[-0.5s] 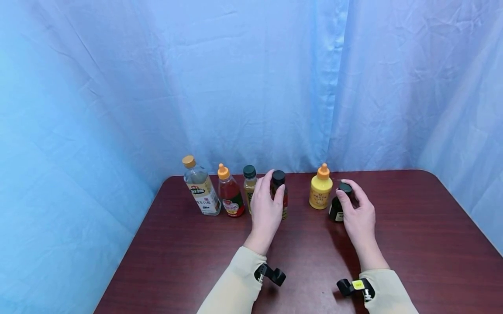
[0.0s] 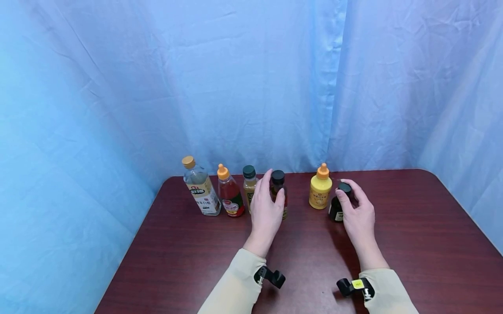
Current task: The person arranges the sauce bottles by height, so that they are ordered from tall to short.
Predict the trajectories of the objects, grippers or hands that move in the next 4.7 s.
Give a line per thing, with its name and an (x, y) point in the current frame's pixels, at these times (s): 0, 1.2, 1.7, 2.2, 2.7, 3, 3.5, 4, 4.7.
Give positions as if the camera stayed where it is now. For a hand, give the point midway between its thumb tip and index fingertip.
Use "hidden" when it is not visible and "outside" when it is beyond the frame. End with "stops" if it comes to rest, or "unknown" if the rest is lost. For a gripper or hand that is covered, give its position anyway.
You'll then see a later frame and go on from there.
left hand: (282, 178) (287, 181) (312, 179) (326, 173) (325, 169) (325, 169) (327, 171) (327, 171) (325, 176)

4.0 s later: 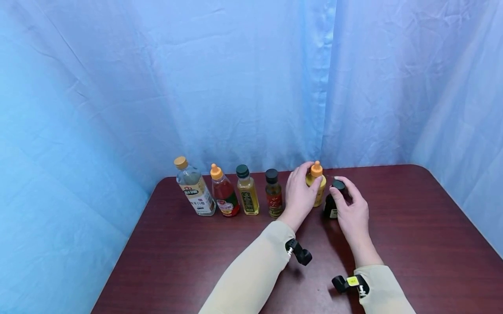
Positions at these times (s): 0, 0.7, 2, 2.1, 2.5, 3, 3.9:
yellow mustard squeeze bottle: (315, 185) (313, 192) (304, 198) stops
left hand: (321, 169) (319, 174) (309, 183) stops

